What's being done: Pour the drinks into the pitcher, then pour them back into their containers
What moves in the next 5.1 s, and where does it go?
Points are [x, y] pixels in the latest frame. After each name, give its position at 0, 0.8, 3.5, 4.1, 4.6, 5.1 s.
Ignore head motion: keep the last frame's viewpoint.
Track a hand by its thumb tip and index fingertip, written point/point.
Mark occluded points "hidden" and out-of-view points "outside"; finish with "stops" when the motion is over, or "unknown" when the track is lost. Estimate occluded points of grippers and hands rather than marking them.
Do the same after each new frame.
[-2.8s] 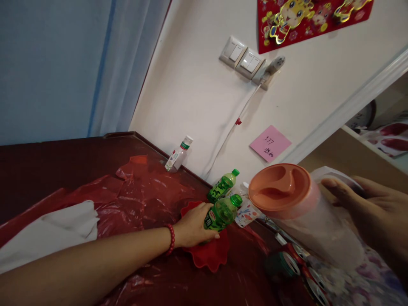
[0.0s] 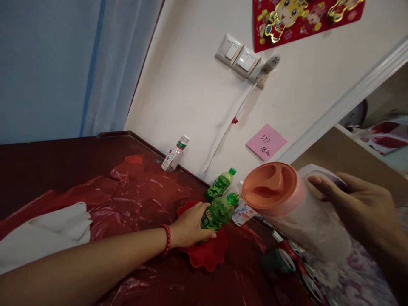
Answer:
clear pitcher with orange lid: [295, 210] [295, 209] [291, 208] [284, 211] [278, 214] [266, 230]

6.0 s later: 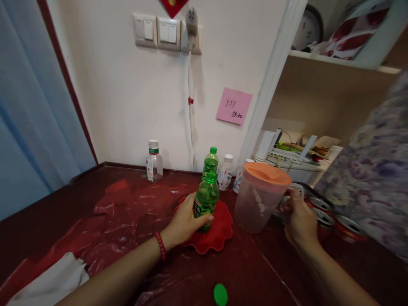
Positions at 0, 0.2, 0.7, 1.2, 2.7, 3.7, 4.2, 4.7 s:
green bottle cap: [221, 294] [221, 294] [221, 294] [226, 224] [210, 177] [210, 175] stops

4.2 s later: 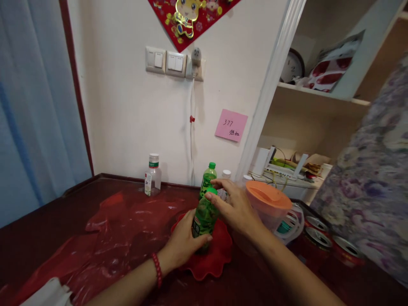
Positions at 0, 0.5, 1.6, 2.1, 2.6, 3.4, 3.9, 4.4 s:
green tea bottle: [205, 218] [205, 219] [227, 185] [229, 193] [229, 194] stops
green bottle cap: [212, 191] [209, 192] [232, 162] [232, 172] [233, 173] [235, 176] stops
small clear bottle with green neck label: [152, 178] [152, 178] [152, 178] [152, 178] [152, 178] [152, 178] [154, 178] [165, 168]
white bottle cap: [154, 157] [154, 157] [154, 157] [154, 157] [154, 157] [154, 157] [152, 157] [169, 147]
left hand: [208, 237]/[207, 212] [211, 232]/[207, 214] [234, 195]/[224, 181] [236, 202]/[227, 188] unknown
right hand: [209, 193]/[210, 184] [228, 275]/[219, 260] [219, 296]/[214, 271] [216, 296]/[215, 269] [216, 300]/[215, 272] [223, 284]/[218, 262] [230, 282]/[217, 265] unknown

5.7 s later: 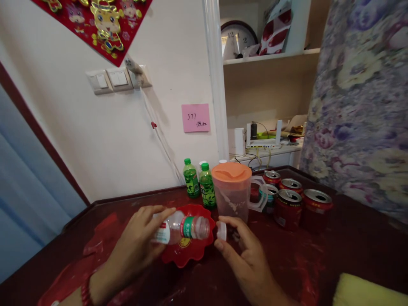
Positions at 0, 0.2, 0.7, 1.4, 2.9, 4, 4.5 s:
clear pitcher with orange lid: [233, 195] [233, 195] [233, 195] [233, 195] [220, 189] [202, 175] [200, 172]
small clear bottle with green neck label: [177, 228] [170, 211] [183, 215] [171, 220] [166, 225] stops
white bottle cap: [221, 230] [211, 250] [204, 298] [202, 289] hidden hidden hidden
left hand: [163, 233]/[175, 211] [173, 222]/[169, 197] [189, 221]/[183, 205] [185, 225]/[181, 206] [184, 233]/[179, 209] stops
right hand: [219, 241]/[217, 223] [207, 265]/[204, 242] [201, 294]/[205, 286] [252, 184]/[259, 173] [219, 152]/[240, 163] [185, 150]/[211, 148] [183, 153]/[205, 147]

